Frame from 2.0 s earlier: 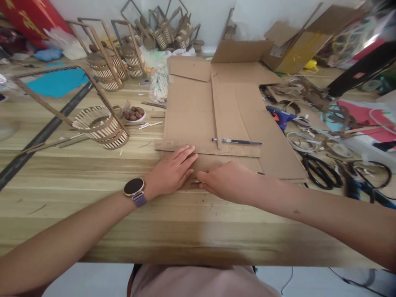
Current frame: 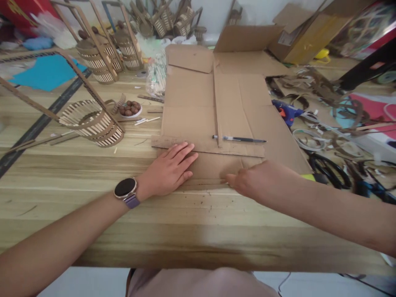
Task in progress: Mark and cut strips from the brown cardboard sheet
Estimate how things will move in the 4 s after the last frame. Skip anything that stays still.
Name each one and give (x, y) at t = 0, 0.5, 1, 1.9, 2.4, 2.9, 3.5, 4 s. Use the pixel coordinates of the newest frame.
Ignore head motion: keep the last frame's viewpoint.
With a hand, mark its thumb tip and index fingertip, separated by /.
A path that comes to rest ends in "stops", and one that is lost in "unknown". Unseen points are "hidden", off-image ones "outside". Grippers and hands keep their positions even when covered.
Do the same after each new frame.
yellow and black utility knife: (267, 178) (236, 182) (232, 179) (272, 182) (230, 181) (217, 180) (225, 177) (230, 178)
right hand: (249, 182)/(233, 183) (214, 183)/(219, 183) (211, 181)/(206, 181) (247, 182)/(247, 183) (203, 184)/(208, 182) (191, 184)/(194, 180) (197, 183)/(190, 182) (209, 182)/(199, 184)

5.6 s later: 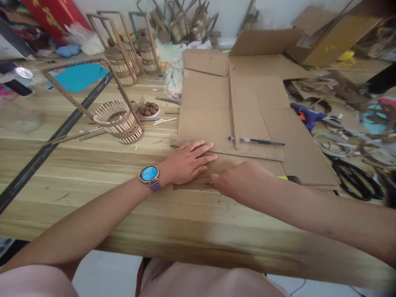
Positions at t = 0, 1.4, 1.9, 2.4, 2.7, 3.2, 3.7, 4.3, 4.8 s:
yellow and black utility knife: (255, 180) (240, 182) (247, 181) (254, 181) (266, 181) (240, 180) (241, 181) (242, 183) (235, 181)
left hand: (206, 167)/(215, 157) (215, 167)/(221, 157) stops
right hand: (233, 182)/(222, 185) (223, 183)/(212, 183) unknown

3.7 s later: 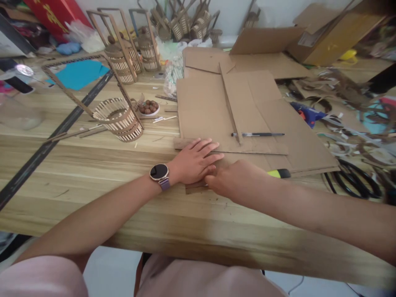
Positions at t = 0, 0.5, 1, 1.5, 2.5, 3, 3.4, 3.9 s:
yellow and black utility knife: (240, 180) (241, 182) (234, 179) (235, 182) (232, 180) (231, 180) (232, 181) (235, 181)

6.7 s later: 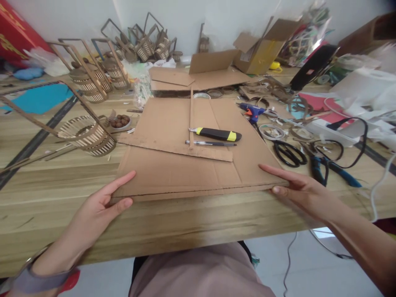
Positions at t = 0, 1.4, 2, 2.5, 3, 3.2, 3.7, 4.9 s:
large brown cardboard sheet: (197, 147) (195, 138) (192, 136) (195, 137) (193, 136) (194, 135) (190, 138) (188, 140)
right hand: (268, 186)/(258, 167) (225, 179)/(228, 186) (221, 180)/(221, 183) (220, 164)/(225, 175) (219, 166)/(226, 176) (220, 166)/(227, 175) (237, 170)/(231, 181) (258, 166)/(267, 165)

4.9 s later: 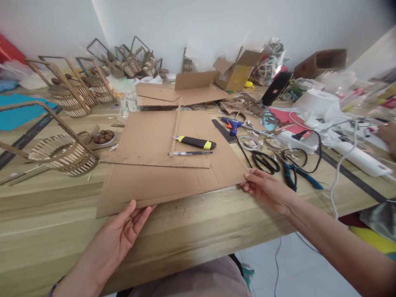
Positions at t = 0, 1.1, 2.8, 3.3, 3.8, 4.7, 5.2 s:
large brown cardboard sheet: (173, 155) (174, 162) (176, 159) (170, 157) (170, 156) (163, 150) (166, 152)
yellow and black utility knife: (196, 143) (190, 149) (285, 188) (281, 197) (281, 203) (268, 194) hidden
left hand: (137, 205)/(135, 196) (111, 219)/(111, 201) (188, 195)/(187, 190) (235, 225)/(238, 192) (231, 206)/(236, 189) (239, 178)/(243, 170) (233, 177)/(235, 169)
right hand: (239, 177)/(247, 175) (203, 157)/(200, 149) (282, 198)/(276, 186) (281, 207)/(268, 191) (281, 213)/(266, 198) (265, 202)/(255, 186) unknown

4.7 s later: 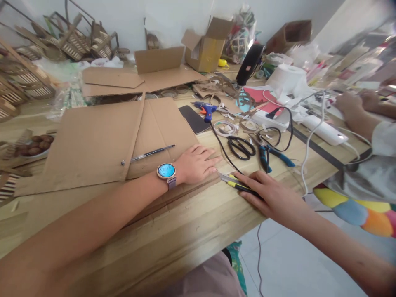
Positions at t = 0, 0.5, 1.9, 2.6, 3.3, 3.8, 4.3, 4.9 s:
large brown cardboard sheet: (124, 152) (126, 154) hidden (130, 156) stops
yellow and black utility knife: (241, 186) hidden (223, 180) (236, 172) (251, 166) (215, 177) (197, 190) (213, 183)
left hand: (216, 169)/(220, 158) (208, 170)/(211, 160) unknown

